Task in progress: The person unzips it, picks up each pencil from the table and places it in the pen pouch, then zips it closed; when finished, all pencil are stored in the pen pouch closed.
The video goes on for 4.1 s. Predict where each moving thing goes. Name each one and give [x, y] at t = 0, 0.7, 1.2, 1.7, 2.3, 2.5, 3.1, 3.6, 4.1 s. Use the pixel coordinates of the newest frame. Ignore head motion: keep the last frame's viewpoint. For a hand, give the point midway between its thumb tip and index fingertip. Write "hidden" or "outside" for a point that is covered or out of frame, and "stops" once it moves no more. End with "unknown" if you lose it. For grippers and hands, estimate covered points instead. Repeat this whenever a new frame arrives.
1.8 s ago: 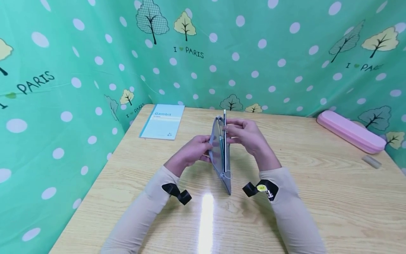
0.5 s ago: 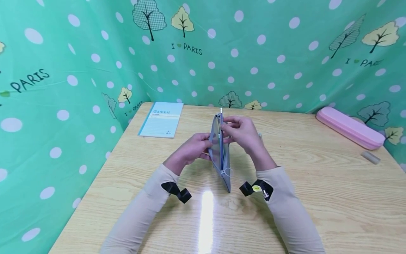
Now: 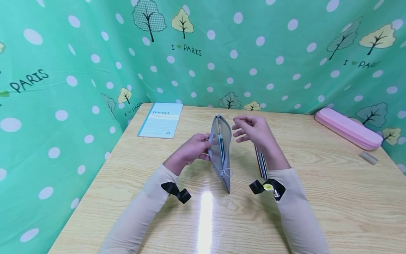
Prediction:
yellow pencil: hidden [264, 157] [264, 157] [264, 157] [269, 159] [269, 158] [261, 149] [258, 145] [252, 142]
right hand: [233, 121] [254, 139] [263, 143] [262, 147] [264, 147] [266, 145] [258, 136] [257, 131] [250, 127]

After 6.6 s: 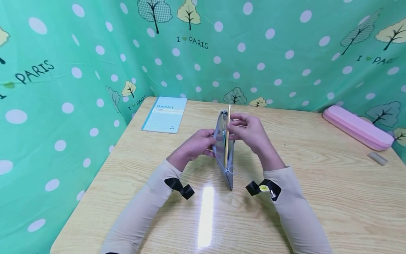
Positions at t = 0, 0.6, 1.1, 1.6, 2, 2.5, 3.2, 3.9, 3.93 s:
yellow pencil: [228, 137] [228, 138] [229, 147] [229, 147] [229, 148] [229, 148] [228, 148] hidden hidden
right hand: [226, 122] [227, 123] [236, 118] [251, 124] [262, 134] [269, 139] [264, 144] [267, 145] [268, 145]

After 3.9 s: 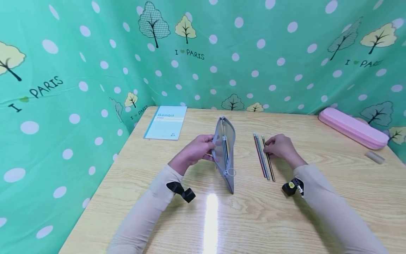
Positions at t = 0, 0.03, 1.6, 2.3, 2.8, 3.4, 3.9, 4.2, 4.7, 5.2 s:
black striped pencil: [268, 159] [268, 159] [260, 147] [242, 143] [232, 140] [228, 140] [227, 140] [226, 141] [226, 143] [228, 152]
right hand: [265, 148] [265, 148] [258, 133] [240, 128] [230, 125] [227, 124] [226, 124] [225, 125] [227, 126] [236, 123]

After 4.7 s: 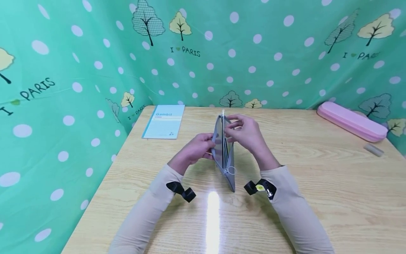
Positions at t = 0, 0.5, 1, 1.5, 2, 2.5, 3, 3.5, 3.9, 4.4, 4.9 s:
black striped pencil: [223, 140] [226, 149] hidden hidden hidden hidden hidden hidden hidden hidden hidden
light blue pencil: [262, 155] [262, 155] [262, 155] [262, 155] [262, 155] [262, 155] [262, 153] [265, 155] [270, 151] [273, 147] [266, 144]
right hand: [224, 123] [234, 121] [243, 126] [256, 136] [263, 137] [260, 136] [258, 143] [260, 143] [265, 138] [269, 133] [262, 129]

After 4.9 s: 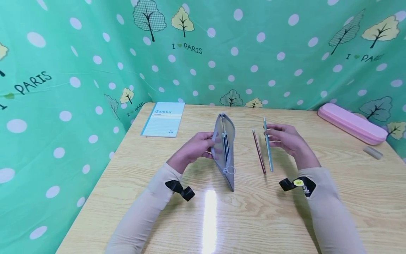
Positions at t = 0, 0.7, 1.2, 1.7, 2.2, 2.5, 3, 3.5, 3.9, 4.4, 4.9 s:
light blue pencil: [268, 145] [256, 142] [239, 138] [234, 134] [229, 134] [227, 136] [226, 138] [227, 138] [226, 148] [226, 150] hidden
right hand: [264, 130] [253, 126] [237, 122] [234, 119] [231, 118] [227, 120] [225, 123] [225, 124] [228, 123] [238, 121] [242, 127]

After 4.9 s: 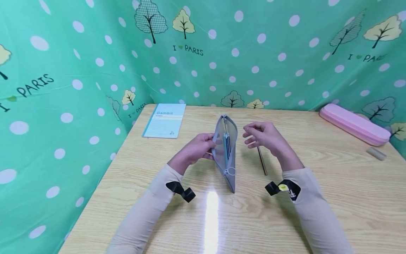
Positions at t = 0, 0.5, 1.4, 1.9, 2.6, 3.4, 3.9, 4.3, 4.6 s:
red striped pencil: [261, 155] [261, 155] [261, 155] [259, 153] [262, 154] [257, 145] [251, 143] [244, 140] [238, 138]
right hand: [243, 128] [252, 134] [260, 139] [256, 144] [258, 145] [254, 134] [250, 130] [243, 126] [237, 122]

